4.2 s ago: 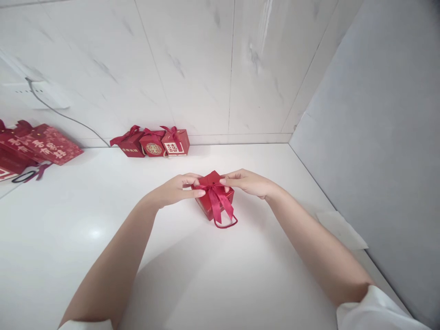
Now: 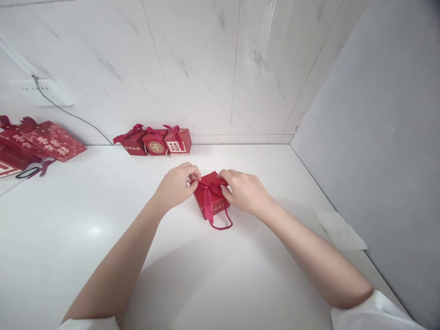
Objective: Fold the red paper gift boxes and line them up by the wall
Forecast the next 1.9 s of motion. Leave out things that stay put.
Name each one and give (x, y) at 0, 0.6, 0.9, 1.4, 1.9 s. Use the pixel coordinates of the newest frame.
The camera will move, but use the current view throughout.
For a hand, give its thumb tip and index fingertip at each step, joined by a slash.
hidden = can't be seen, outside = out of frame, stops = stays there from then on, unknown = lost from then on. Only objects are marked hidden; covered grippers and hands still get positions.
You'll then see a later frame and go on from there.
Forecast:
left hand: (195, 182)/(199, 182) (194, 177)/(185, 190) (193, 178)/(188, 192) stops
right hand: (227, 184)/(223, 184) (232, 179)/(235, 185) (239, 189)/(234, 192) (237, 188)/(232, 193) (231, 177)/(234, 189)

